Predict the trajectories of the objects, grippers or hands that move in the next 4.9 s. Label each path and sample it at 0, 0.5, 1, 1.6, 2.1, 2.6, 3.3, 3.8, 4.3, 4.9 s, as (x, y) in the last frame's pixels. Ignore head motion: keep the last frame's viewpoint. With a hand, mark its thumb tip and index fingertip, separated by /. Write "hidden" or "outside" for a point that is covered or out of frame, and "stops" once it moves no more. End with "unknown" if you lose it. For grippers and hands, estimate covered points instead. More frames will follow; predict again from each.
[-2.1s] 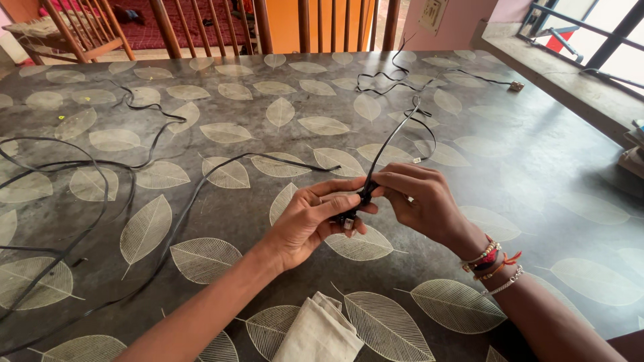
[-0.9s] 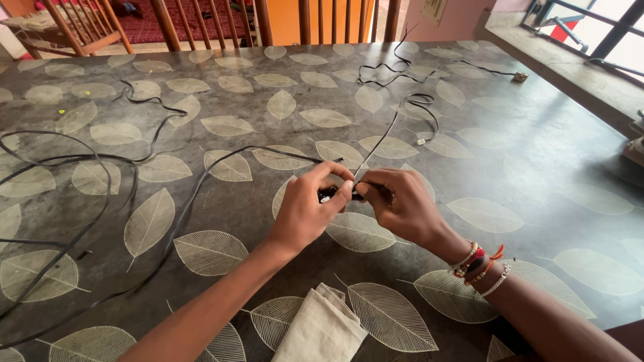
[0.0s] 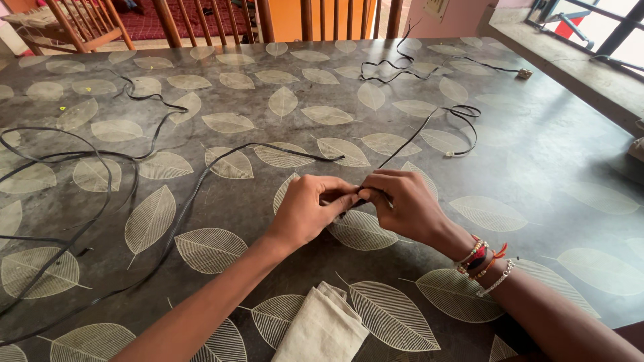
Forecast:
knotted black telephone cable: (359, 193) (353, 200) (342, 190) (326, 181) (324, 184) (322, 183) (326, 182) (335, 181) (339, 176) (349, 180)
left hand: (355, 199)/(359, 191) (358, 205)/(358, 197) (345, 186)/(347, 180) (316, 172)/(320, 170) (316, 168)/(321, 170) (314, 173)/(322, 180) (321, 180)/(330, 181) (331, 182)/(340, 181) (331, 181)/(338, 176) (340, 180)/(349, 182)
right hand: (370, 195)/(362, 192) (369, 191)/(361, 191) (352, 186)/(349, 185) (324, 212)/(331, 178) (323, 213)/(326, 181) (324, 207)/(335, 190) (327, 196)/(340, 195) (342, 179)/(347, 179) (347, 169)/(346, 185) (360, 171)/(350, 176)

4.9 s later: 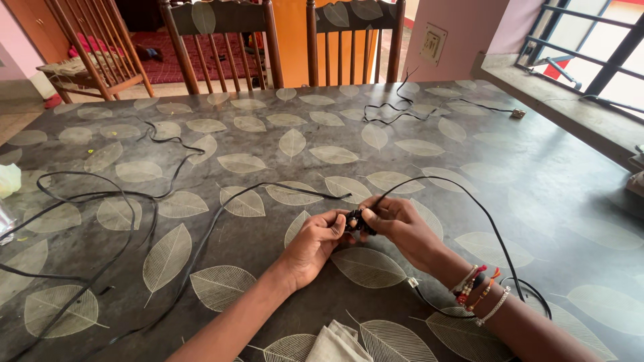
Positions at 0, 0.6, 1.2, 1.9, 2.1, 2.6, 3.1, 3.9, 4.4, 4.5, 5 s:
knotted black telephone cable: (355, 220) (362, 223) (361, 218) (355, 216) (364, 215) (368, 219) (371, 214) (379, 209) (374, 208) (379, 205) (417, 187)
left hand: (346, 220)/(355, 222) (355, 221)/(353, 212) (347, 218)/(345, 212) (335, 208)/(336, 202) (341, 211)/(347, 218) (350, 219)/(345, 225) (363, 226)/(347, 217) (315, 186)/(314, 193) (343, 216)/(341, 214) (338, 213)/(333, 211) (266, 217)/(267, 229)
right hand: (364, 212)/(355, 216) (367, 214)/(359, 227) (370, 209)/(360, 218) (366, 214)/(360, 213) (376, 207)/(368, 208) (374, 211)/(367, 206) (375, 207)/(369, 203) (388, 200)/(386, 189) (382, 199)/(383, 182) (387, 193)/(386, 186) (427, 176)/(421, 170)

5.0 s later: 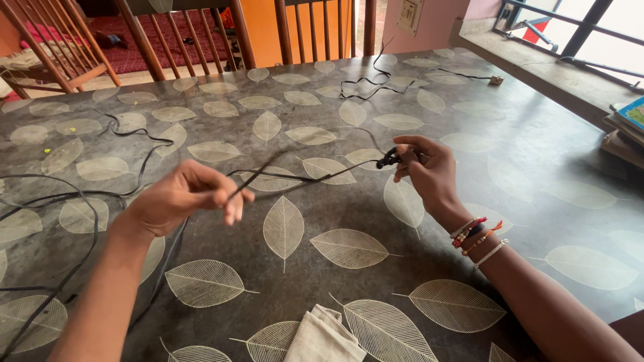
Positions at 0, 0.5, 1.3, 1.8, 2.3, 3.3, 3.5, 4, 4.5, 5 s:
knotted black telephone cable: (388, 158) (348, 175) (340, 185) (342, 183) (343, 189) (366, 165) (359, 169) (322, 195) (316, 207) (318, 211)
left hand: (225, 202)/(230, 215) (320, 194)/(313, 209) (338, 212)/(327, 217) (347, 219)/(344, 221) (344, 236)/(345, 233) (284, 204)/(274, 212) (287, 182)/(280, 183) (304, 188)/(311, 176) (304, 187)/(306, 189) (304, 194)/(309, 207)
right hand: (400, 146)/(394, 141) (353, 174)/(348, 156) (348, 186)/(337, 173) (348, 186)/(340, 169) (352, 188)/(344, 175) (376, 166)/(372, 154) (370, 169)/(367, 156) (329, 211)/(331, 193) (322, 219)/(318, 214) (332, 212)/(330, 227)

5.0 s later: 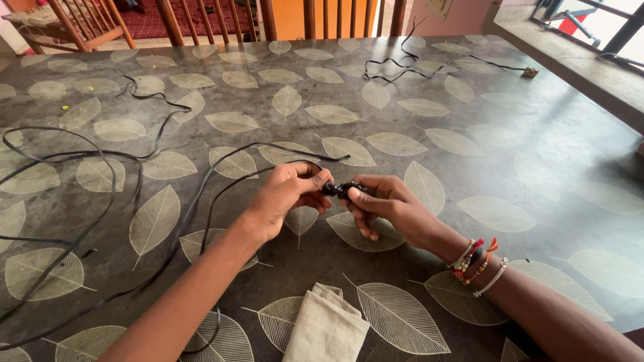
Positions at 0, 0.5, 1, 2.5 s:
knotted black telephone cable: (338, 190) (345, 166) (350, 178) (343, 182)
left hand: (325, 171)/(329, 186) (331, 163)/(338, 164) (336, 159)/(347, 164) (340, 179)/(347, 178)
right hand: (353, 192)/(349, 207) (355, 179)/(340, 176) (369, 167)/(368, 170) (351, 211)/(356, 206)

